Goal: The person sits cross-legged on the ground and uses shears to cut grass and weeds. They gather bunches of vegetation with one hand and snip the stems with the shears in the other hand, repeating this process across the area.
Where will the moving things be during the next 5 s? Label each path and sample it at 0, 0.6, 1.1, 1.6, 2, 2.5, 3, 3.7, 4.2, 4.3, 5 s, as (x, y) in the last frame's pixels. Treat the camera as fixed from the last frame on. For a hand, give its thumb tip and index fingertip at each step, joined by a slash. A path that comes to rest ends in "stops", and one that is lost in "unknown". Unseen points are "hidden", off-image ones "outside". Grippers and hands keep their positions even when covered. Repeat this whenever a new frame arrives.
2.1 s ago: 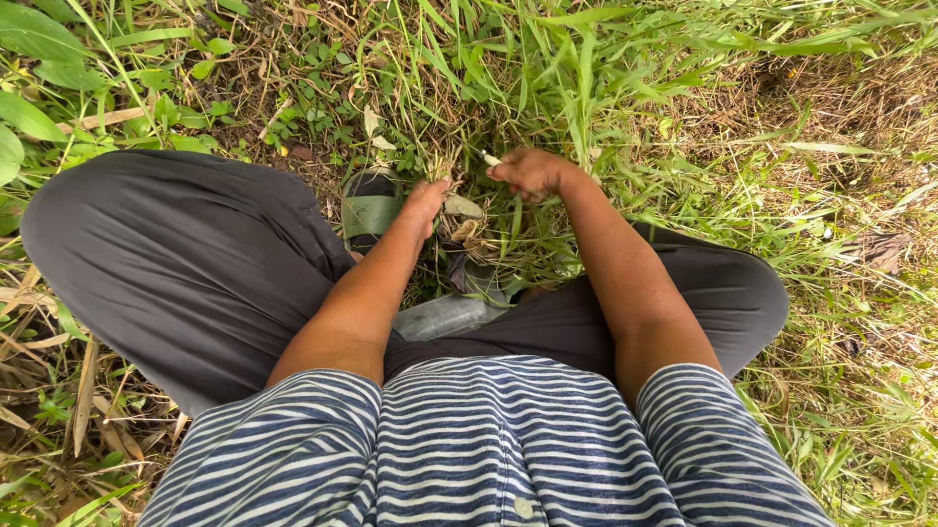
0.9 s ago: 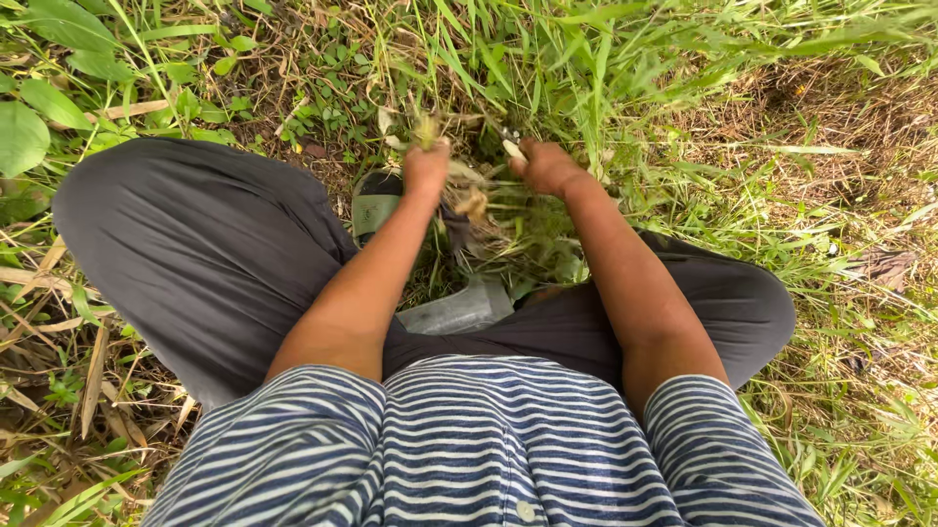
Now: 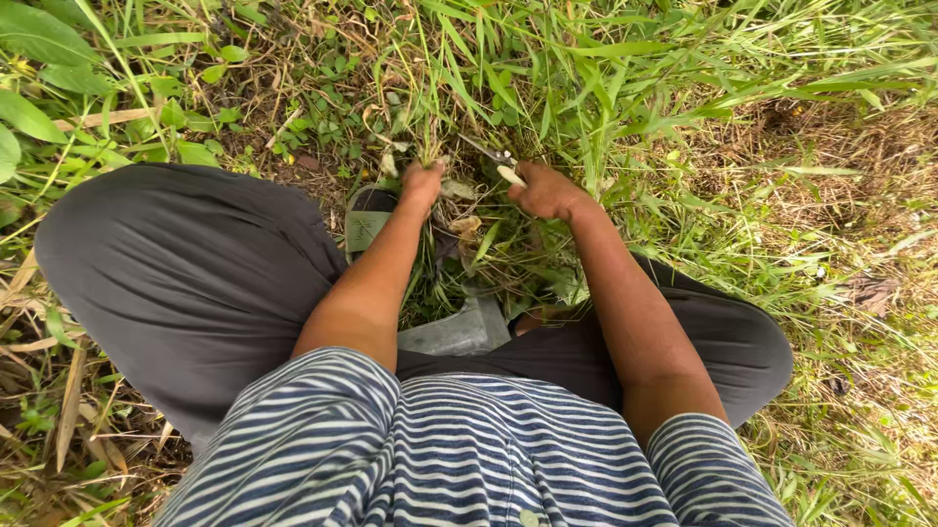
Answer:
white-handled pruning shears: (503, 162) (451, 161) (454, 165) (456, 126) (450, 135) (452, 139) (390, 50) (384, 38) (395, 108) (419, 136) (387, 63)
bunch of grass and weeds: (429, 161) (400, 141) (400, 121) outside (359, 27) (398, 28) outside outside (379, 1) (407, 43) (403, 89)
left hand: (440, 165)/(424, 159) (405, 154)/(393, 141) (408, 127)/(404, 117) (286, 27)/outside (344, 61)/(335, 29) (382, 44)/(375, 27) outside outside (371, 28)/(371, 5) (374, 72)/(378, 44) (374, 111)/(383, 96)
right hand: (507, 191)/(513, 175) (476, 195)/(483, 163) (461, 188)/(467, 173) (464, 159)/(475, 144) (454, 163)/(469, 148) (455, 171)/(469, 157) (399, 91)/(408, 53) (388, 83)/(392, 48) (403, 133)/(412, 118) (419, 157)/(431, 145) (417, 125)/(425, 111)

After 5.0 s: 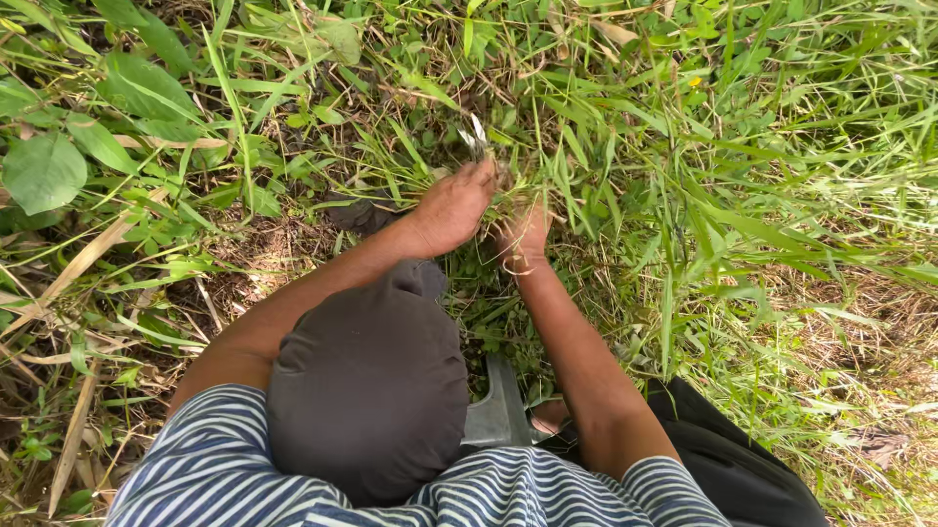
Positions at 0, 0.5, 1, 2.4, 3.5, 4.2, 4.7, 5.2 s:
white-handled pruning shears: (479, 145) (465, 158) hidden (567, 127) (534, 93) (497, 85) (505, 81) (516, 79)
bunch of grass and weeds: (506, 190) (506, 181) (512, 187) (480, 146) stops
left hand: (472, 205)/(483, 191) (484, 201)/(496, 186) (486, 204)/(497, 193) (456, 142)/(458, 130) (457, 152)/(462, 131) (451, 161)/(463, 133) (457, 156)/(467, 131) (450, 155)/(460, 137)
right hand: (495, 209)/(504, 196) (495, 229)/(509, 228) (529, 192)/(542, 177) (576, 166)/(559, 154) (529, 111)/(534, 122) (493, 98)/(509, 111) (497, 97)/(516, 109) (508, 107)/(515, 95)

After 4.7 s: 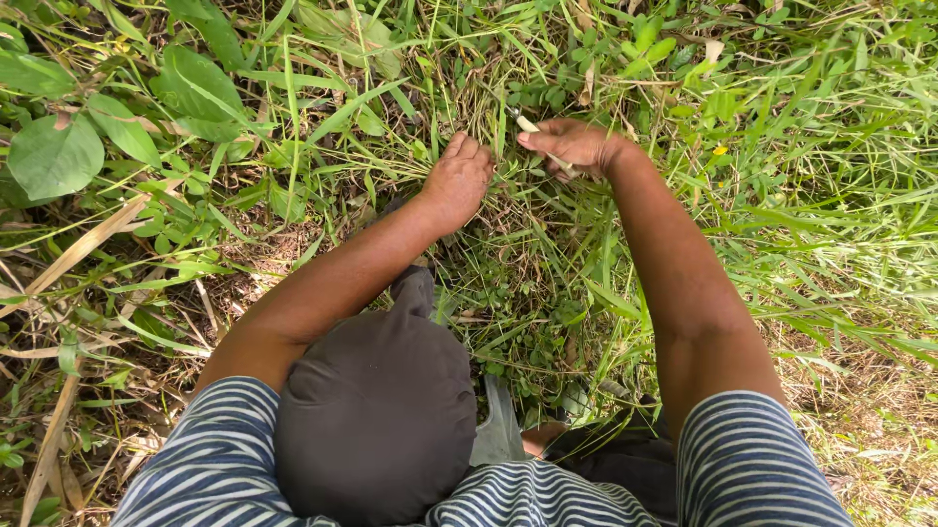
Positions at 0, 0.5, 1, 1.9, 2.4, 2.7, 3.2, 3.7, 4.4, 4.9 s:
white-handled pruning shears: (525, 124) (534, 124) (543, 112) (572, 140) (606, 140) (588, 137) (543, 154) (524, 154) (537, 146) (534, 158)
bunch of grass and weeds: (495, 179) (495, 178) (489, 184) (473, 215) (499, 191) (496, 194) (480, 219) (474, 226) (450, 180) (454, 173)
left hand: (469, 189)/(480, 165) (462, 187)/(472, 170) (476, 184)/(480, 169) (455, 217)/(465, 211) (470, 188)/(498, 162) (467, 198)/(469, 192) (455, 223)/(479, 206) (448, 232)/(471, 211) (423, 179)/(425, 134) (429, 176)/(428, 162)
right hand: (517, 139)/(532, 151) (525, 148)/(531, 138) (556, 155)/(566, 133) (573, 185)/(589, 168) (593, 185)/(600, 172) (580, 186)/(599, 173) (560, 195)/(570, 166) (538, 192)/(548, 172) (533, 188)/(550, 176) (532, 170)/(537, 189)

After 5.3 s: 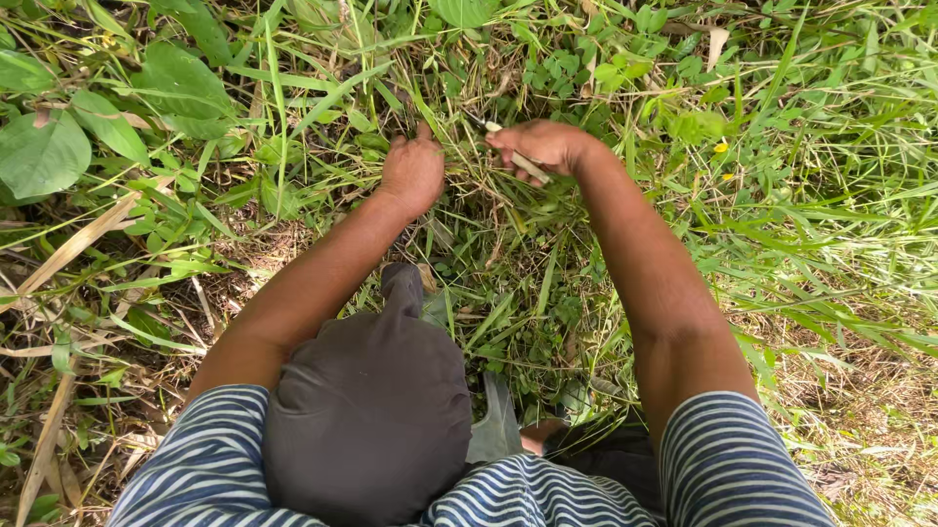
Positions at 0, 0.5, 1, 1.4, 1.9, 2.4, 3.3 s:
white-handled pruning shears: (495, 130) (524, 182) (554, 233) (576, 233) (564, 227) (546, 204) (539, 211)
bunch of grass and weeds: (450, 176) (455, 234) (500, 198) (499, 212) (506, 235) stops
left hand: (420, 176)/(418, 164) (440, 228)/(441, 223) (477, 202)/(502, 180) (474, 213)/(488, 200) (478, 236)/(490, 226) stops
right hand: (490, 140)/(505, 164) (525, 198)/(530, 213) (548, 246)/(547, 261) (570, 243)/(566, 257) (563, 234)/(560, 243) (539, 215)/(549, 234) (540, 220)/(542, 233)

